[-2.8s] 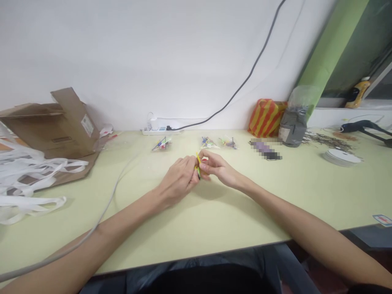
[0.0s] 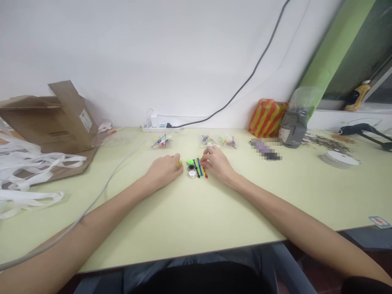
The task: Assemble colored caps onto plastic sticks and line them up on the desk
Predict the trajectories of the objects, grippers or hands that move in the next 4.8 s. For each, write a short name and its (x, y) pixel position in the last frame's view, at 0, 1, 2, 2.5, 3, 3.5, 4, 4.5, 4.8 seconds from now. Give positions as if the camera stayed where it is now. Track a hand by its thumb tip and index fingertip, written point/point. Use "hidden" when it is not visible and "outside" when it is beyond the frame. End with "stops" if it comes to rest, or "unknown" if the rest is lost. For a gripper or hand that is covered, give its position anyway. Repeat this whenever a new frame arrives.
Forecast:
yellow round cap: (180, 163) (180, 163) (195, 159) (197, 161) (206, 158) (211, 170) stops
left hand: (183, 166)/(178, 165) (183, 166)/(178, 165) (195, 164)/(191, 158) (197, 167)/(191, 162) (187, 157)/(187, 158) (181, 165)/(178, 169) stops
right hand: (201, 162)/(200, 165) (202, 163)/(201, 165) (196, 159)/(195, 160) (197, 160)/(197, 161) (208, 157)/(207, 161) (215, 168)/(212, 170) (212, 171)/(207, 161) (211, 177)/(204, 149) (210, 176)/(204, 150)

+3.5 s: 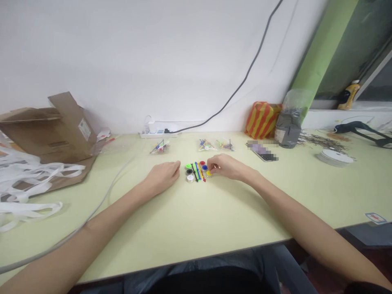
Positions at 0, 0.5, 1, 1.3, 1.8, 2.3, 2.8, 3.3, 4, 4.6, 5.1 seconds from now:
small clear plastic bag: (160, 148) (160, 148) (160, 148) (160, 148) (160, 148) (160, 148) (160, 148) (160, 148) (160, 150) (187, 139) (195, 131)
bunch of colored sticks and caps: (160, 148) (160, 148) (160, 148) (160, 148) (160, 148) (160, 148) (160, 148) (160, 148) (161, 149) (187, 142) (195, 139)
right hand: (213, 171)/(210, 173) (210, 174)/(205, 165) (210, 180)/(202, 153) (209, 179)/(201, 154) (208, 168)/(204, 152) (214, 161)/(209, 156) (214, 162)/(209, 156) (203, 154)/(199, 155) (169, 152)/(171, 152) (193, 135)/(193, 135) (200, 123)/(197, 123)

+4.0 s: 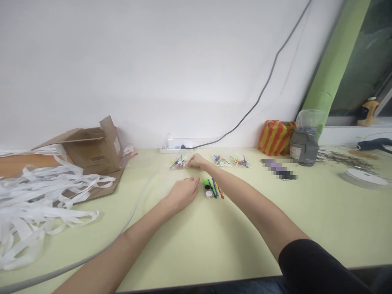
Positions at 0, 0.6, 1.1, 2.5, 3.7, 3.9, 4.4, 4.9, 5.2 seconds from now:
small clear plastic bag: (180, 163) (205, 154) (212, 147) (211, 172) (170, 166) stops
bunch of colored sticks and caps: (180, 163) (204, 157) (212, 154) (212, 161) stops
red plastic stick: hidden hidden hidden hidden (203, 153) (201, 152) (199, 155) (200, 149) (211, 169)
red round cap: hidden hidden hidden hidden (205, 155) (204, 154) (202, 152) (199, 149) (211, 169)
left hand: (197, 186)/(196, 189) (196, 185)/(195, 188) (196, 184)/(196, 184) (206, 170)/(205, 181) (189, 177)/(186, 170) (188, 178)/(187, 171) (188, 178)/(187, 171) (192, 176)/(191, 168) (208, 176)/(209, 170)
right hand: (187, 166)/(188, 166) (210, 151)/(210, 151) (217, 139)/(214, 139) (222, 169)/(225, 160) (214, 153)/(209, 151) (205, 154)/(202, 153) (202, 157)/(204, 159) (203, 149)/(199, 152) (220, 171)/(211, 169)

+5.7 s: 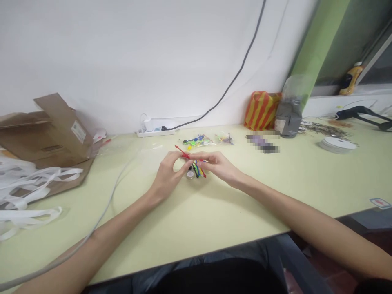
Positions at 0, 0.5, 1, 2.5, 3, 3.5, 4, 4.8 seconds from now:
red plastic stick: (183, 153) (182, 151) (181, 148) (198, 157) (197, 164) (205, 156) (208, 154) (214, 148)
red round cap: (186, 156) (184, 154) (183, 152) (195, 163) (193, 168) (186, 167) (194, 163) (212, 156)
left hand: (192, 162)/(191, 158) (188, 160)/(189, 152) (187, 160)/(186, 145) (195, 168)/(195, 161) (195, 174)/(194, 172) (190, 168)/(189, 168) (195, 167)/(193, 162) (176, 164)/(178, 161)
right hand: (196, 164)/(185, 157) (193, 171)/(181, 155) (189, 177)/(179, 153) (195, 165)/(197, 162) (198, 177)/(199, 168) (202, 169)/(203, 159) (195, 163)/(198, 164) (212, 156)/(212, 157)

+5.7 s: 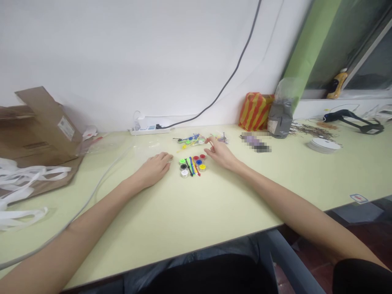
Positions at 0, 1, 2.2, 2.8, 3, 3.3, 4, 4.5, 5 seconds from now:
red plastic stick: (210, 143) (213, 160) (211, 165) stops
yellow plastic stick: (184, 148) (184, 148) (184, 148) (184, 148) (184, 148) (184, 148) (182, 147) (181, 142) (185, 157)
yellow round cap: (184, 148) (184, 148) (184, 148) (184, 148) (184, 148) (184, 148) (182, 148) (181, 144) (185, 159)
left hand: (170, 163)/(174, 160) (171, 163)/(174, 160) (171, 163)/(173, 160) (171, 163)/(174, 160) (171, 163)/(174, 160) (170, 163)/(174, 160) (169, 166)/(174, 164) (177, 160)/(179, 149) (186, 163)/(185, 158)
right hand: (207, 151)/(205, 145) (213, 158)/(212, 159) (210, 161)/(209, 162) (210, 162)/(208, 162) (209, 161)/(208, 161) (214, 154)/(212, 157) (186, 148)/(180, 146) (183, 143)/(185, 141) (187, 157)/(188, 158)

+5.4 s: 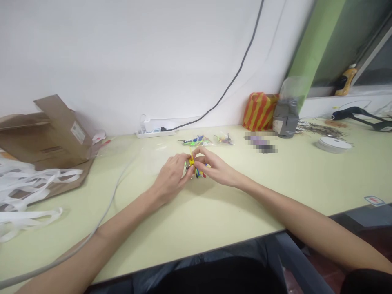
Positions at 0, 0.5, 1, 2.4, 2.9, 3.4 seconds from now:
yellow plastic stick: (192, 159) (197, 161) (210, 148) (223, 165) (220, 166) (219, 165)
yellow round cap: (191, 163) (196, 167) (183, 159) (172, 162) stops
left hand: (193, 167)/(192, 163) (197, 172)/(195, 171) (186, 162)/(186, 162) (173, 164)/(173, 164) stops
right hand: (194, 165)/(194, 162) (199, 173)/(197, 166) (209, 155)/(205, 149) (221, 161)/(221, 162) (218, 162)/(218, 164) (218, 162)/(217, 163)

